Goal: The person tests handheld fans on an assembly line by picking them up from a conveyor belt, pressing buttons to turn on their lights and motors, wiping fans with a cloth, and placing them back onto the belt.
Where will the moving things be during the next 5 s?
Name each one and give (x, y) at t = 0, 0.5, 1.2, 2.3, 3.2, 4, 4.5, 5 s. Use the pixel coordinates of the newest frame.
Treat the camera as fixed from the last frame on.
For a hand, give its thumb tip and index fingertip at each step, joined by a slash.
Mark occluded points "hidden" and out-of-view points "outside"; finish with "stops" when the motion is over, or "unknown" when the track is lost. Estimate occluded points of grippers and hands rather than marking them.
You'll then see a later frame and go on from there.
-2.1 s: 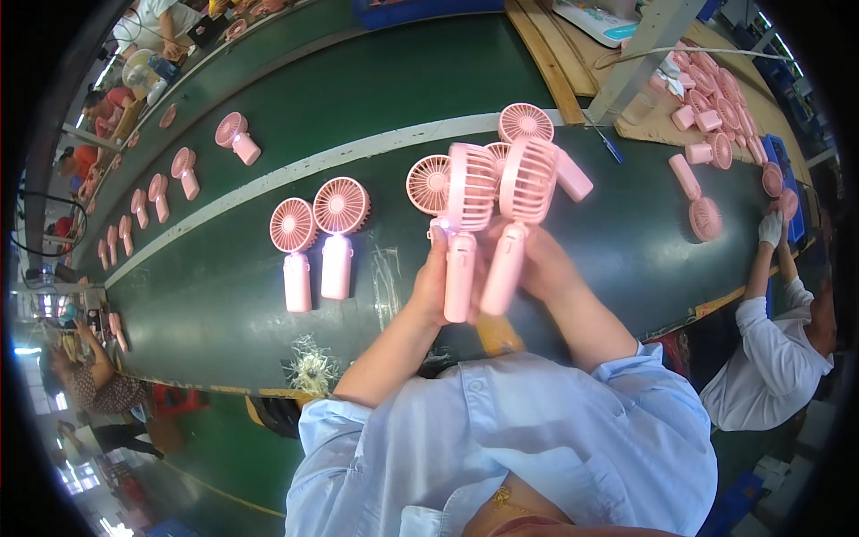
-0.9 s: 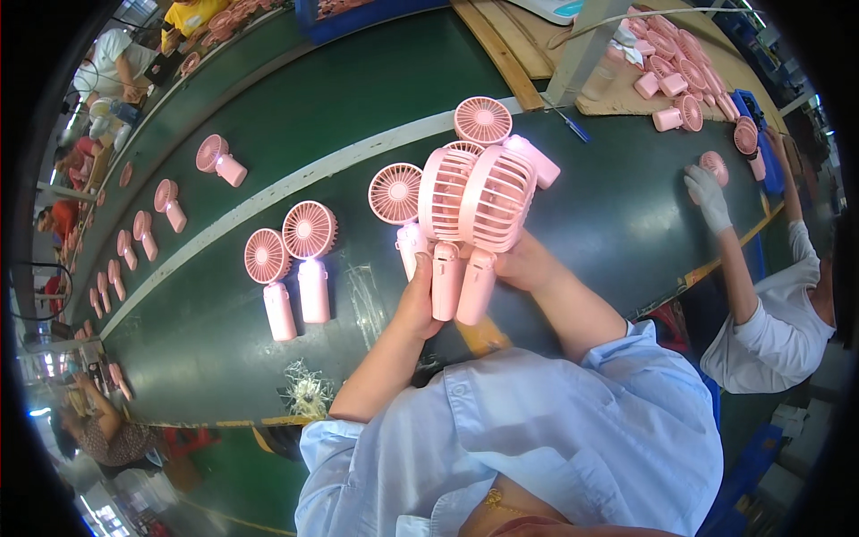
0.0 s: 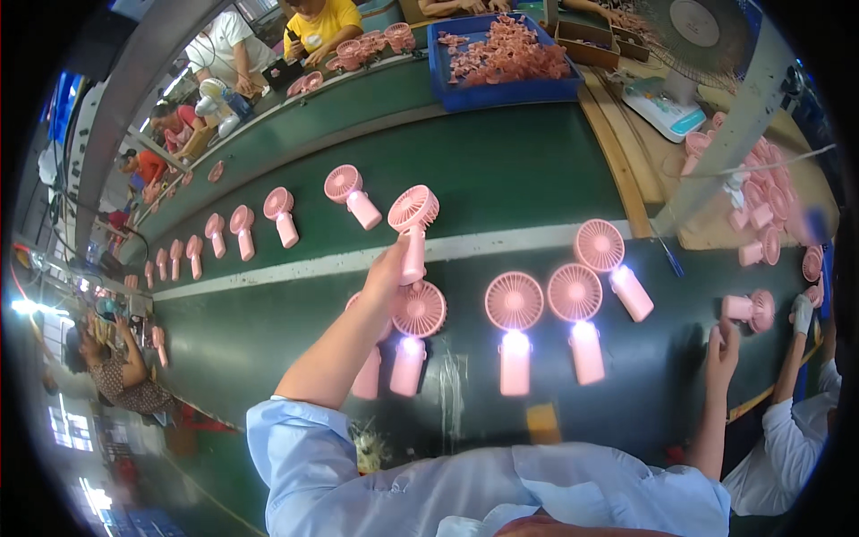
pink handheld fan: (413, 231) (340, 143) stops
pink handheld fan: (350, 193) (350, 193) (339, 195) (502, 321) (493, 322) (511, 331) (541, 341) (495, 326)
pink handheld fan: (611, 266) (611, 266) (635, 241) (581, 312) (589, 313) (586, 336) (595, 362) (648, 313)
left hand: (402, 236)/(414, 252) (401, 140)/(396, 139) (347, 202)/(354, 201) (507, 354)/(509, 331) (499, 357)/(503, 336) (476, 341)/(527, 361) (503, 348)/(557, 363) (459, 344)/(516, 360)
right hand: (717, 331)/(723, 319) (674, 329)/(672, 320) (627, 292)/(639, 275) (579, 338)/(568, 330) (581, 342)/(568, 329) (586, 357)/(559, 332) (595, 370)/(561, 357) (634, 313)/(621, 310)

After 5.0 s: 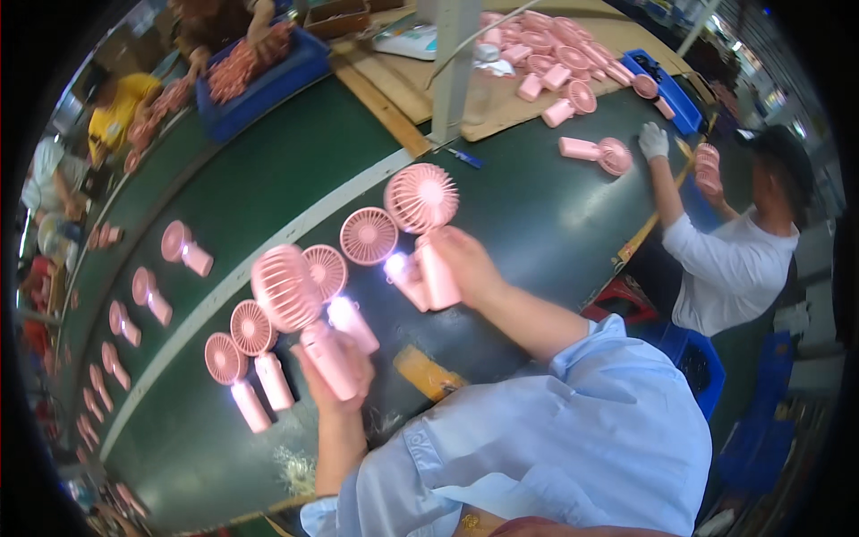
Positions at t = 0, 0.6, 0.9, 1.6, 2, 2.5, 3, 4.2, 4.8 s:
pink handheld fan: (303, 317) (265, 315) (247, 308) (274, 281) (286, 272) (286, 275) (295, 275) (312, 265) (313, 261)
pink handheld fan: (427, 228) (584, 125) stops
left hand: (287, 348)/(340, 336) (260, 352)/(293, 340) (251, 339)/(283, 316) (285, 315)/(285, 303) (287, 307)/(293, 297) (291, 311)/(290, 296) (287, 305)/(304, 293) (293, 294)/(317, 285) (309, 293)/(318, 285)
right hand: (435, 234)/(424, 238) (475, 115)/(501, 91) (494, 96)/(507, 79) (381, 310)/(357, 277) (388, 311)/(354, 280) (395, 309)/(362, 277) (400, 296)/(371, 269) (407, 290)/(381, 262) (410, 282)/(381, 259)

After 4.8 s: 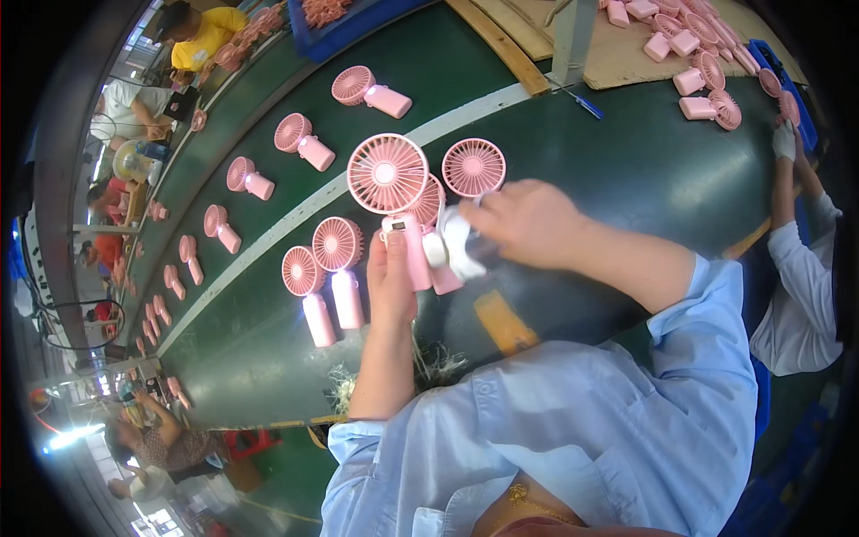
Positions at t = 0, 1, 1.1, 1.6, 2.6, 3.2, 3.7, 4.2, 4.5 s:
pink handheld fan: (396, 205) (340, 188) (325, 195) (354, 214) (678, 150) (725, 125) stops
pink handheld fan: (368, 91) (368, 91) (368, 91) (368, 91) (368, 91) (389, 58) (369, 78) (518, 172) (530, 178)
pink handheld fan: (302, 140) (302, 140) (302, 140) (302, 140) (302, 140) (302, 140) (284, 122) (468, 208) (457, 239)
pink handheld fan: (248, 177) (248, 177) (248, 177) (248, 177) (248, 177) (281, 141) (254, 192) (325, 320) (357, 279)
pink handheld fan: (220, 227) (220, 227) (220, 227) (220, 227) (220, 227) (220, 227) (214, 223) (298, 336) (325, 294)
left hand: (391, 233)/(403, 224) (334, 222)/(364, 206) (328, 222)/(366, 203) (352, 235)/(391, 221) (479, 228)/(483, 201) (325, 138)/(282, 144) (259, 219)/(243, 224) (324, 379)/(354, 318) (380, 325)/(365, 298)
right hand: (500, 240)/(473, 210) (511, 254)/(485, 204) (552, 189)/(553, 145) (609, 42)/(617, 29) (685, 157)/(661, 150) (407, 89)/(438, 83) (424, 111)/(435, 84) (565, 232)/(575, 208) (553, 228)/(565, 202)

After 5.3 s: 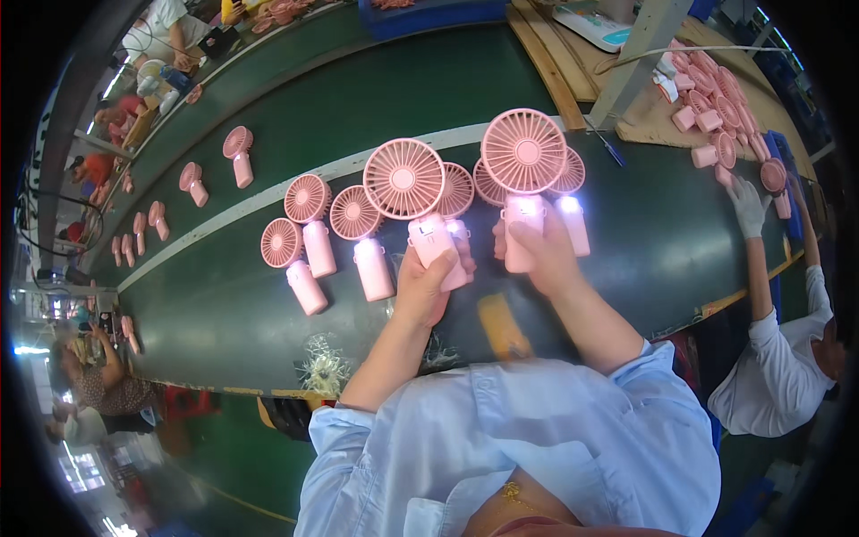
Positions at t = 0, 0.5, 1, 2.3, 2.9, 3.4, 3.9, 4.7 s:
pink handheld fan: (523, 183) (515, 190) (520, 194) (547, 187) (553, 208) (539, 217) (526, 213) (672, 195)
pink handheld fan: (416, 207) (439, 207) (441, 215) (447, 216) (467, 224) (485, 233) (484, 221) (682, 180)
pink handheld fan: (362, 239) (362, 239) (362, 239) (362, 239) (362, 239) (362, 239) (362, 239) (398, 210)
left hand: (452, 248)/(449, 231) (450, 248)/(455, 236) (439, 257)/(445, 242) (443, 255)/(456, 238) (425, 240)/(477, 254) (444, 240)/(500, 259) (486, 270)/(494, 247) (450, 243)/(445, 231)
right hand: (514, 223)/(512, 205) (517, 228)/(504, 221) (523, 236)/(508, 226) (572, 200)/(526, 210) (573, 223)/(518, 220) (556, 241)/(512, 244) (523, 242)/(505, 218) (682, 199)/(665, 196)

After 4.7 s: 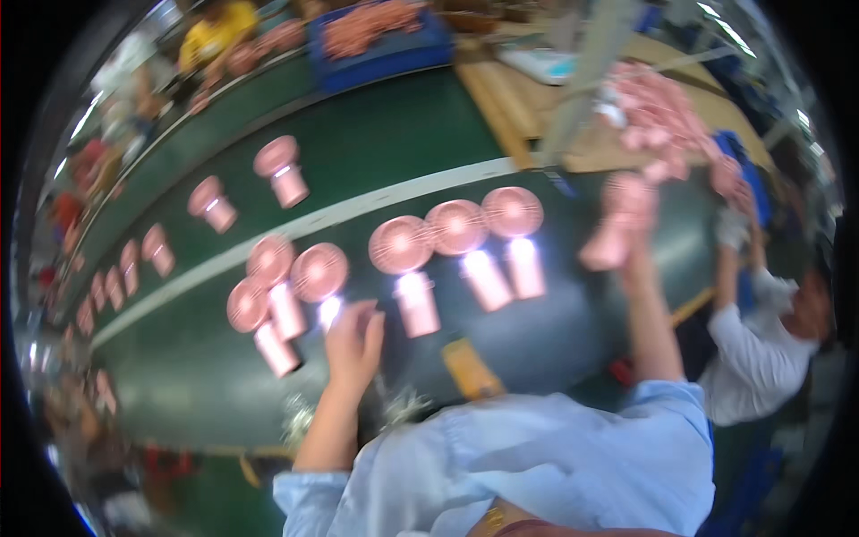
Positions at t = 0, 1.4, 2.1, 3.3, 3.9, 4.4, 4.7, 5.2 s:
pink handheld fan: (518, 238) (475, 235) (480, 240) (484, 236) (476, 270) (480, 247) (462, 253) (473, 251)
pink handheld fan: (619, 226) (695, 215) stops
pink handheld fan: (628, 208) (671, 192) stops
pink handheld fan: (325, 291) (397, 268) (411, 273) (408, 279) (424, 288) (400, 284) (392, 279) (402, 280)
left hand: (380, 321)/(374, 308) (397, 307)/(403, 289) (415, 310)/(418, 290) (389, 300)/(416, 293) (416, 300)/(443, 293) (398, 315)/(423, 285) (382, 309)/(417, 293) (384, 302)/(417, 284)
right hand: (630, 227)/(611, 226) (490, 272)/(475, 258) (487, 277)/(473, 267) (516, 247)/(474, 259) (486, 294)/(453, 285) (476, 294)/(465, 258) (475, 314)/(480, 250) (473, 323)/(487, 258)

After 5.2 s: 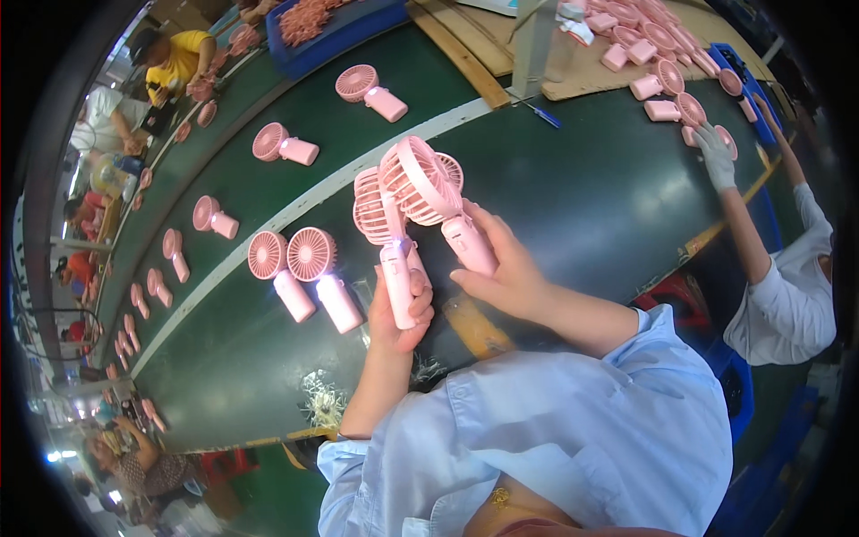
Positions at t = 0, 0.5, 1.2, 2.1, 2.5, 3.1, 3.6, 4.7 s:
pink handheld fan: (438, 203) (468, 187) (728, 187) stops
pink handheld fan: (389, 242) (423, 197) (684, 149) stops
pink handheld fan: (369, 91) (369, 91) (369, 91) (370, 135) (387, 217) (396, 234) stops
pink handheld fan: (283, 145) (283, 145) (283, 145) (247, 227) (304, 275) (327, 272) stops
left hand: (374, 266)/(405, 243) (419, 219)/(441, 217) (283, 192)/(284, 195) (280, 255)/(278, 237) (341, 307)/(336, 286) (355, 304)/(352, 284) (343, 314)/(348, 286) (346, 309)/(349, 286)
right hand: (461, 276)/(468, 206) (484, 208)/(459, 197) (533, 127)/(535, 111) (389, 175)/(382, 158) (411, 255)/(392, 232) (444, 237)/(410, 271) (410, 273)/(399, 267) (411, 272)/(404, 262)

